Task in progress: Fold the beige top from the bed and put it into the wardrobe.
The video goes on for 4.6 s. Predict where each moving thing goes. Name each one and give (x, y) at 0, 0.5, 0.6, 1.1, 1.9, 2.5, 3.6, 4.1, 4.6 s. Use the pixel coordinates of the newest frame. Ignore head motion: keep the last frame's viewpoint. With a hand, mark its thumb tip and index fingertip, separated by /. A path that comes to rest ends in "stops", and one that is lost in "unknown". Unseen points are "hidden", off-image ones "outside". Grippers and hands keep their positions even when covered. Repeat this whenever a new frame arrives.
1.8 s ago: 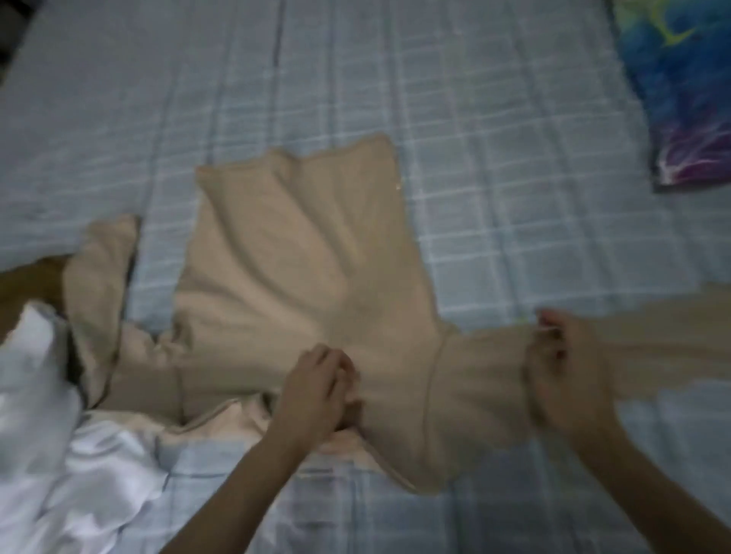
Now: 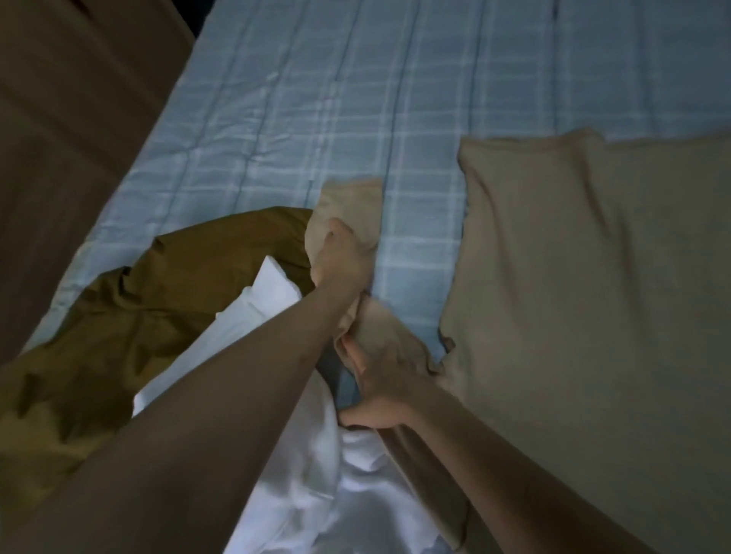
beige long-sleeved top: (605, 354) (620, 371) (640, 407) (684, 417) (646, 370) (651, 372) (650, 384) (639, 376) (686, 386)
left hand: (371, 246)/(343, 230) (394, 276)/(420, 243) (427, 305)/(461, 284) (436, 442)/(419, 385) (453, 538)/(496, 476) (479, 507)/(550, 444) (517, 481)/(503, 393) (520, 515)/(521, 465) outside
right hand: (337, 411)/(351, 333) (501, 221)/(438, 274) (478, 240)/(458, 266) outside outside outside outside outside outside

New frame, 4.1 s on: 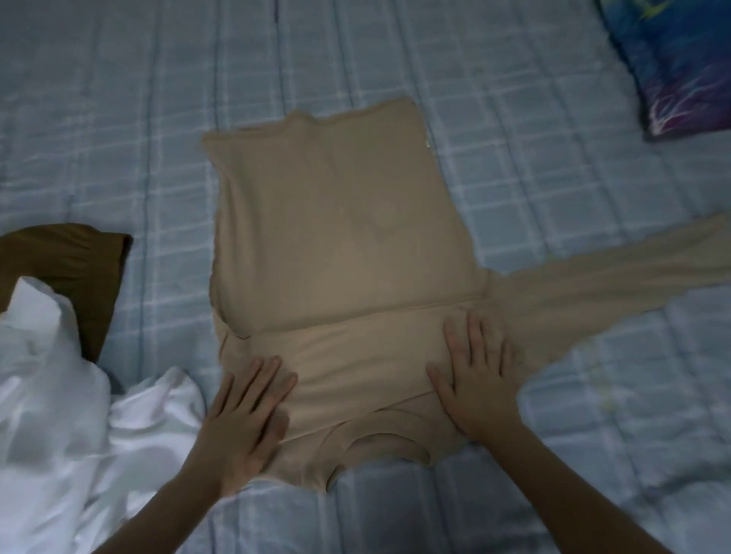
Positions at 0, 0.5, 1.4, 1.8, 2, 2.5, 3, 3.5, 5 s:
beige long-sleeved top: (348, 286) (356, 281) (408, 268) (355, 294) (344, 293) (343, 296) (343, 291) (344, 289) (344, 273)
left hand: (281, 414)/(289, 380) (510, 337)/(508, 302) (415, 239)/(462, 268) (290, 379)/(280, 367) (245, 377)/(248, 353) (285, 423)/(299, 384) (261, 485)/(273, 422) (259, 461)/(263, 449) (239, 436)/(266, 375)
right hand: (433, 365)/(451, 323) (590, 309)/(591, 290) (498, 294)/(503, 270) (406, 399)/(379, 370) (497, 345)/(513, 302) (452, 388)/(449, 343) (494, 435)/(449, 376) (476, 420)/(475, 402) (498, 395)/(452, 345)

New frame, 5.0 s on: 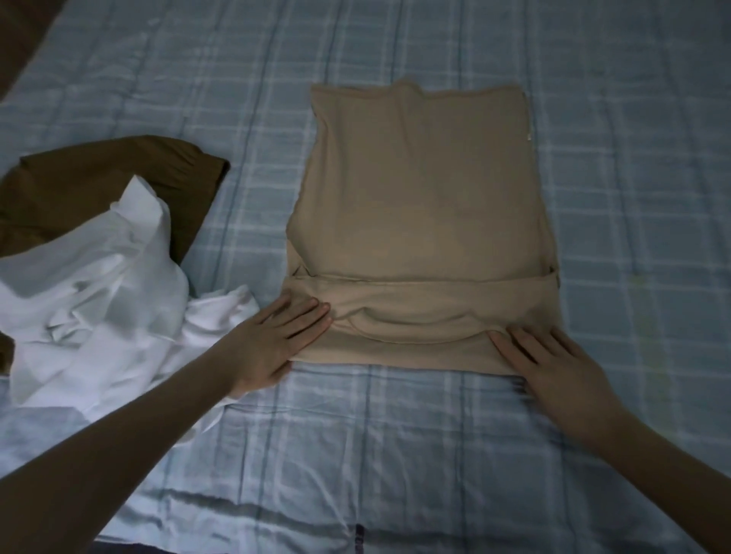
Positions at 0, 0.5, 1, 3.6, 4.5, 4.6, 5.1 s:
beige long-sleeved top: (420, 240) (423, 271) (429, 309) (417, 344) (411, 334) (416, 336) (419, 340)
left hand: (286, 365)/(325, 316) (275, 369)/(316, 345) (280, 377)/(296, 361) (289, 310)/(303, 304) (347, 323)/(345, 290) (361, 321)/(358, 287) (402, 327)/(388, 284)
right hand: (546, 400)/(509, 339) (518, 421)/(486, 389) (550, 416)/(531, 411) (546, 306)/(537, 302) (489, 303)/(489, 271) (493, 298)/(492, 270) (510, 308)/(509, 285)

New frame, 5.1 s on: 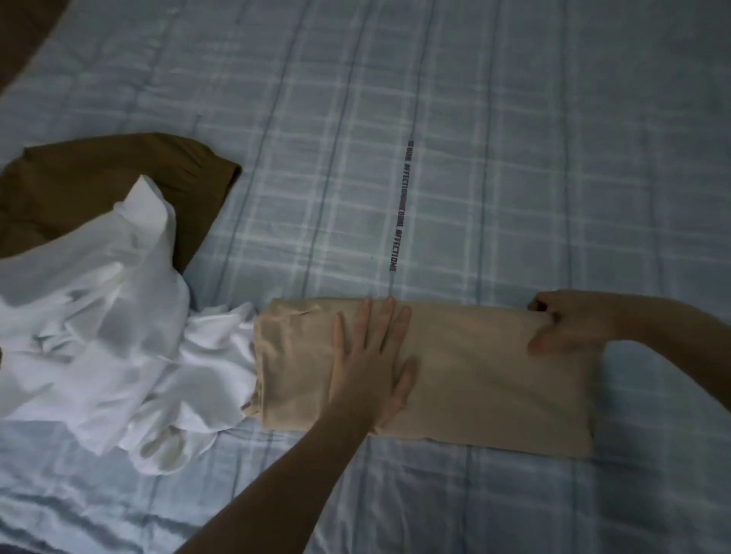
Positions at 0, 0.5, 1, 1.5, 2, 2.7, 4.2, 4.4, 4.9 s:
beige long-sleeved top: (428, 375) (407, 376) (320, 378) (326, 362) (335, 358) (336, 348) hidden hidden hidden
left hand: (412, 359)/(400, 311) (401, 355)/(396, 311) (282, 351)/(284, 346) (291, 369)/(290, 330) (327, 432)/(326, 359) (306, 406)/(326, 376) unknown
right hand: (529, 351)/(529, 324) (419, 315)/(394, 293) (342, 291)/(324, 284) (347, 380)/(354, 337) (341, 395)/(348, 334) (362, 445)/(362, 390) unknown

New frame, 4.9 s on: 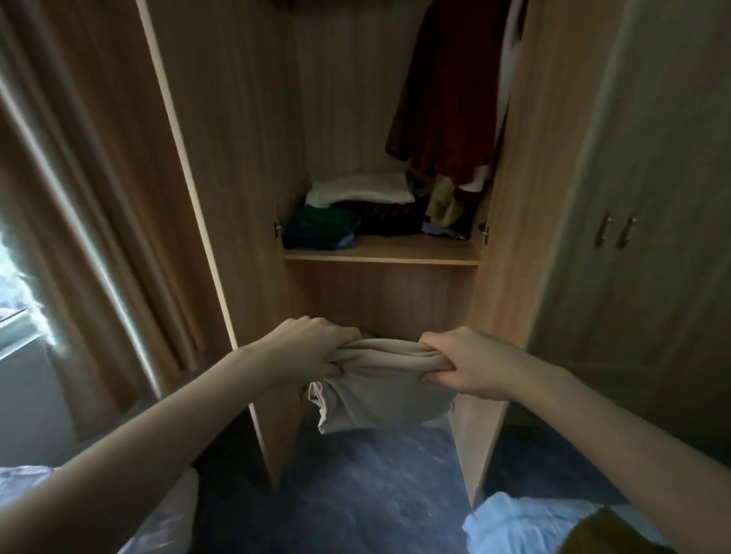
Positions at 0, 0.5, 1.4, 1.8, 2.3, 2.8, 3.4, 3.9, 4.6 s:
beige long-sleeved top: (383, 385) (395, 282) (376, 219) (386, 205) (384, 221) (385, 229) (384, 232) (385, 232) (381, 226)
left hand: (342, 371)/(359, 352) (364, 281)/(376, 272) (362, 223)/(366, 220) (366, 214)/(377, 209) (379, 236)/(382, 237) (385, 237)/(385, 231) (383, 243)/(382, 237) (385, 242)/(383, 237) (400, 247)/(404, 240)
right hand: (420, 382)/(427, 369) (416, 287)/(425, 278) (390, 222)/(394, 219) (404, 222)/(400, 213) (391, 229)/(392, 232) (387, 234)/(392, 232) (389, 239)/(395, 239) (387, 239)/(394, 238) (412, 251)/(428, 251)

